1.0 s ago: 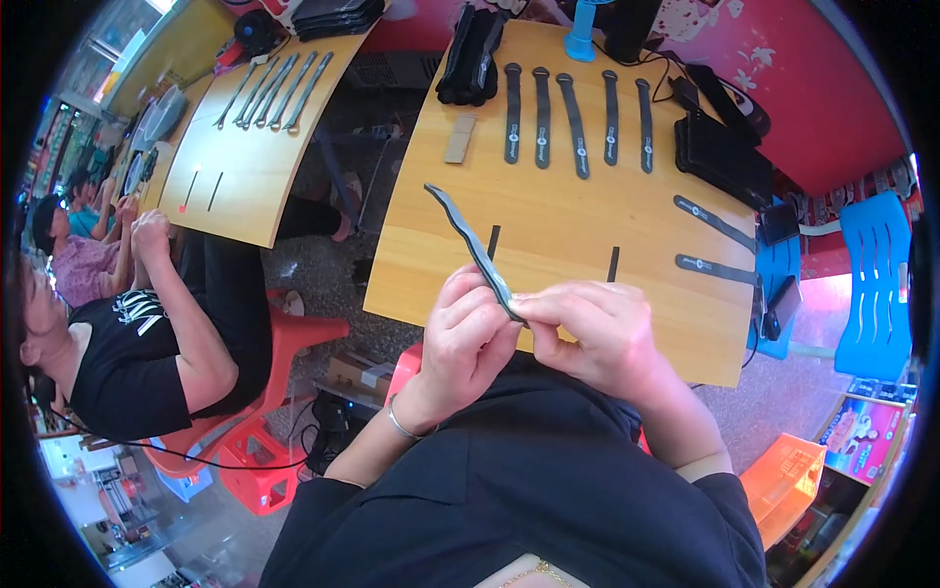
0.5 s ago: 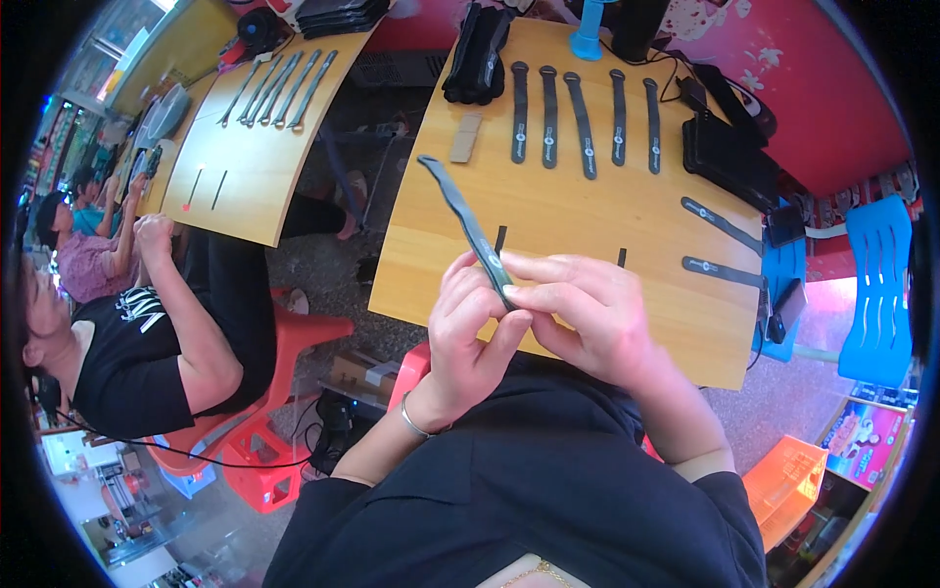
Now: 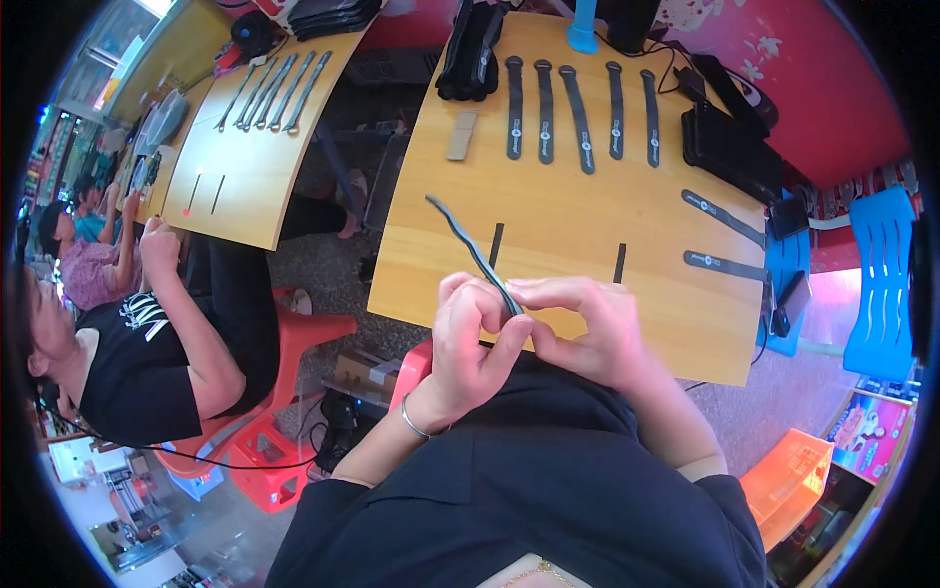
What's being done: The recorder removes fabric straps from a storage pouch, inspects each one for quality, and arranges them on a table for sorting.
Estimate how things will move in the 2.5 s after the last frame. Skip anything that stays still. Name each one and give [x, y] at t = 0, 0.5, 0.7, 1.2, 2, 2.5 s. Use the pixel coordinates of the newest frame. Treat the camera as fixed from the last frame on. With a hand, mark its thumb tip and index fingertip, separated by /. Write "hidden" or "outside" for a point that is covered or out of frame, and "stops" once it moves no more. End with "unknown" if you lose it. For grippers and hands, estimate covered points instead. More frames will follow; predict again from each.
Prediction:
dark gray fabric strap: [476, 254] [474, 264] [475, 256] [472, 249] [443, 289] [454, 259]
left hand: [524, 314]/[503, 311] [537, 297]/[531, 269] [538, 294]/[529, 262] [532, 293]/[516, 264] [509, 309]/[471, 276] [514, 303]/[498, 308]
right hand: [529, 323]/[530, 292] [547, 311]/[544, 261] [548, 306]/[547, 258] [540, 298]/[539, 259] [519, 303]/[519, 268] [519, 300]/[516, 270]

